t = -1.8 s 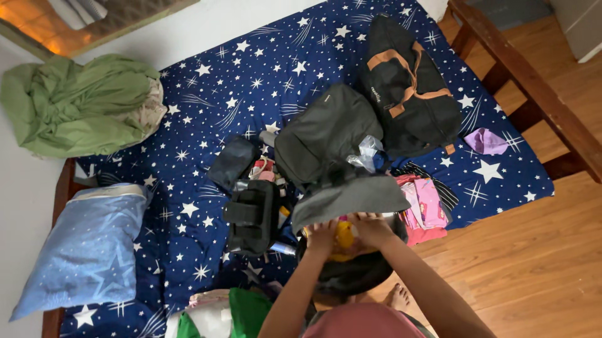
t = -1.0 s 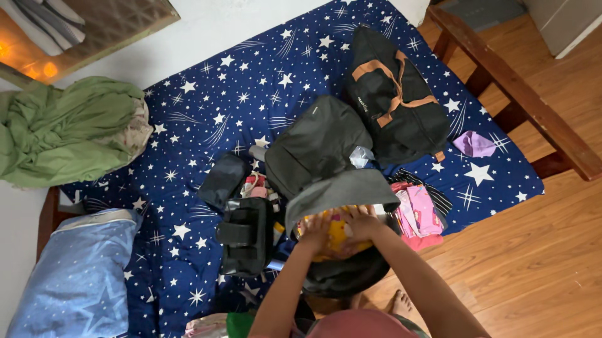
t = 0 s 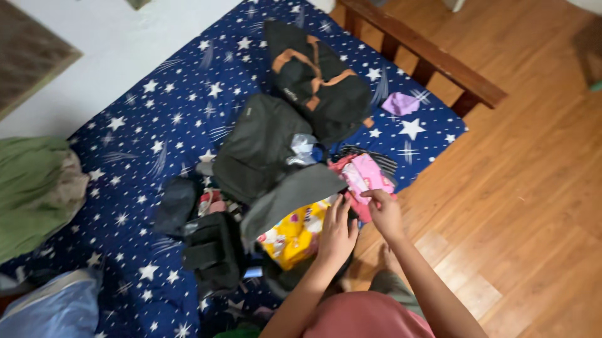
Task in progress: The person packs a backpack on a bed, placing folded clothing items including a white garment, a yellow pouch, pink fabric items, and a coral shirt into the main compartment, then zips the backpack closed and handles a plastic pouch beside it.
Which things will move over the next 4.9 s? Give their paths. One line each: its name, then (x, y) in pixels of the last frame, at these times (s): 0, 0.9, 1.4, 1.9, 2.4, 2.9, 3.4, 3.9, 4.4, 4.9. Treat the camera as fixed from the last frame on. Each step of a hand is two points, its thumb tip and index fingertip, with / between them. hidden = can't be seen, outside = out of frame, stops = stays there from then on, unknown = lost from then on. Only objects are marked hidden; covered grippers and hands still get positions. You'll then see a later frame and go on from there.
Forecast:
pale pink folded garment: (365, 178) (360, 176) (369, 178) (370, 171) (370, 181) (378, 180) (407, 173) (427, 192) (381, 224) (312, 245)
left hand: (355, 222)/(348, 200) (384, 210)/(374, 197) (378, 209)/(371, 199) (384, 186)/(370, 183) (377, 190)/(367, 183) (377, 186)/(369, 188) (419, 183)/(413, 174) (401, 190)/(405, 170) (360, 212)/(361, 209) (287, 245)/(283, 236)
right hand: (371, 204)/(364, 196) (360, 186)/(369, 171) (386, 167)/(386, 169) (391, 169)/(384, 169) (391, 172)/(391, 166) (401, 179)/(400, 172) (417, 165)/(402, 162) (459, 171)/(421, 175) (405, 216)/(393, 214) (323, 228)/(317, 214)

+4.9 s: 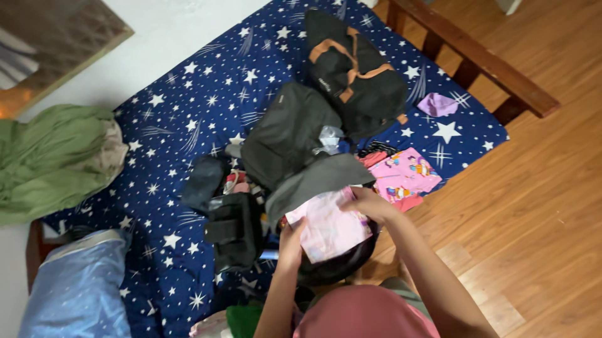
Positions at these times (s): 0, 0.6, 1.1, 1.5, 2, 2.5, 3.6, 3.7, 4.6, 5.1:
pale pink folded garment: (328, 224) (311, 224) (310, 229) (315, 220) (313, 215) (313, 219) stops
pink cartoon-print garment: (404, 176) (404, 176) (404, 176) (404, 176) (404, 176) (404, 176) (392, 168) (393, 170) (426, 164) (432, 181)
left hand: (304, 222)/(301, 213) (293, 222)/(280, 215) (308, 228)/(301, 202) (308, 211)/(305, 193) (315, 234)/(301, 197) (313, 231)/(301, 201) (398, 187)/(391, 181) (390, 177)/(371, 165) (433, 154)/(432, 151) (405, 179)/(407, 169)
right hand: (342, 209)/(337, 195) (325, 209)/(325, 197) (316, 240)/(313, 207) (321, 217)/(313, 201) (324, 221)/(311, 193) (325, 218)/(309, 191) (417, 182)/(414, 180) (419, 184)/(416, 182) (421, 174)/(408, 174) (504, 160)/(460, 153)

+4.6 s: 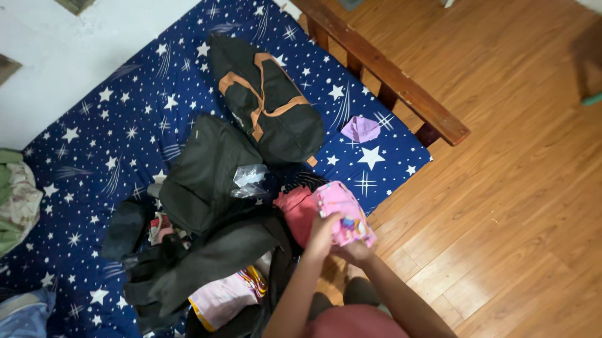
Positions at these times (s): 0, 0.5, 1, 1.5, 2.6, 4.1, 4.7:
black backpack with gray flap: (226, 274) (226, 274) (226, 274) (226, 274) (226, 274) (221, 289) (219, 296)
pink cartoon-print garment: (343, 214) (337, 251) (286, 297) (233, 293) (231, 291) (242, 278) (239, 284)
left hand: (340, 216)/(341, 208) (300, 261)/(306, 244) (246, 300)/(256, 286) (190, 300)/(191, 291) (227, 281)/(221, 257) (237, 279)/(226, 250) (245, 291)/(228, 255)
right hand: (334, 232)/(325, 228) (400, 230)/(361, 219) (320, 286)/(313, 274) (247, 275)/(251, 270) (223, 275)/(231, 246) (270, 269)/(271, 262) (275, 309)/(272, 301)

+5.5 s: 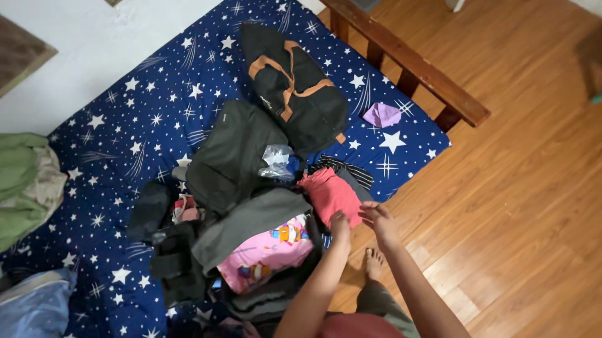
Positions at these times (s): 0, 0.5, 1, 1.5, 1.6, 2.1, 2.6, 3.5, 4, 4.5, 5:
coral shirt: (332, 196) (334, 198) (335, 199) (331, 194) (328, 192) (326, 193) (368, 199) (380, 209) (392, 214) (389, 224) (382, 212)
left hand: (346, 208)/(342, 203) (325, 202)/(316, 199) (335, 202)/(314, 198) (351, 203)/(329, 197) (344, 200)/(321, 193) (318, 196)/(316, 190) (332, 190)/(339, 189) (330, 199)/(336, 196) (367, 236)/(342, 199) (348, 217)/(351, 212) (335, 219)/(329, 208)
right hand: (370, 210)/(365, 204) (371, 207)/(366, 204) (367, 204)/(361, 200) (339, 219)/(335, 218) (338, 231)/(333, 221) (344, 204)/(343, 191) (407, 179)/(380, 180) (419, 189)/(405, 189) (402, 196)/(397, 206) (442, 203)/(427, 205) (422, 216)/(415, 205)

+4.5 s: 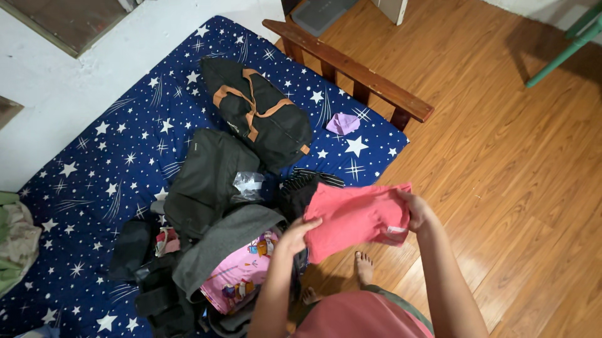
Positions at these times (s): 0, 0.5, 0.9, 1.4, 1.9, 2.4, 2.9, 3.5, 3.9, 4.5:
coral shirt: (356, 218) (346, 207) (353, 228) (321, 231) (265, 296) (241, 283) (231, 280) (227, 276) (237, 251) (235, 269)
left hand: (318, 218)/(322, 212) (307, 221)/(300, 212) (329, 250)/(320, 219) (290, 262)/(283, 243) (209, 285)/(218, 275) (202, 273)/(201, 270) (197, 267)/(199, 268) (238, 291)/(213, 251) (244, 271)/(218, 235) (266, 272)/(245, 235)
right hand: (397, 190)/(386, 195) (381, 205)/(375, 196) (370, 198)/(365, 198) (351, 212)/(348, 194) (298, 243)/(291, 242) (254, 228)/(249, 221) (237, 247)/(247, 225) (229, 275)/(232, 234) (248, 275)/(258, 240) (269, 289)/(275, 293)

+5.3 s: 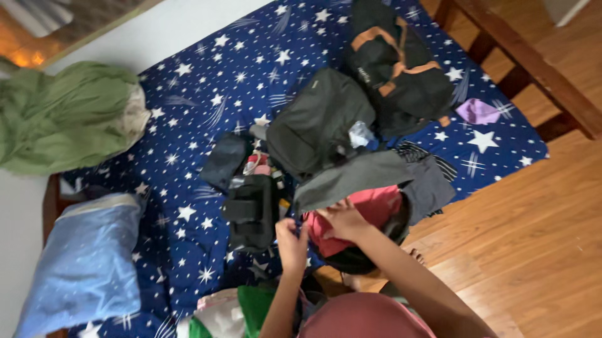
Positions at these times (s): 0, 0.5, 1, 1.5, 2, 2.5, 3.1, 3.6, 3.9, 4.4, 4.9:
coral shirt: (357, 218) (358, 212) (370, 213) (350, 217) (350, 210) (355, 222) stops
dark gray garment: (428, 188) (428, 188) (428, 188) (428, 188) (428, 188) (423, 180) (424, 182) (437, 179) (464, 195) (489, 224) (435, 233)
left hand: (306, 227)/(294, 224) (302, 215)/(302, 213) (335, 230)/(333, 227) (395, 219)/(400, 193) (401, 204)/(399, 187) (476, 192)/(471, 189) (445, 191)/(438, 186) (443, 189)/(432, 181) (454, 174)/(426, 158) (444, 189)/(461, 200) (407, 209)/(412, 194)
right hand: (326, 240)/(314, 205) (327, 245)/(310, 206) (330, 231)/(323, 208) (411, 219)/(419, 207) (429, 201)/(426, 195) (443, 189)/(443, 185) (432, 192)/(443, 187) (457, 179)/(447, 175) (484, 193)/(464, 184) (538, 214)/(499, 189) (476, 254)/(462, 231)

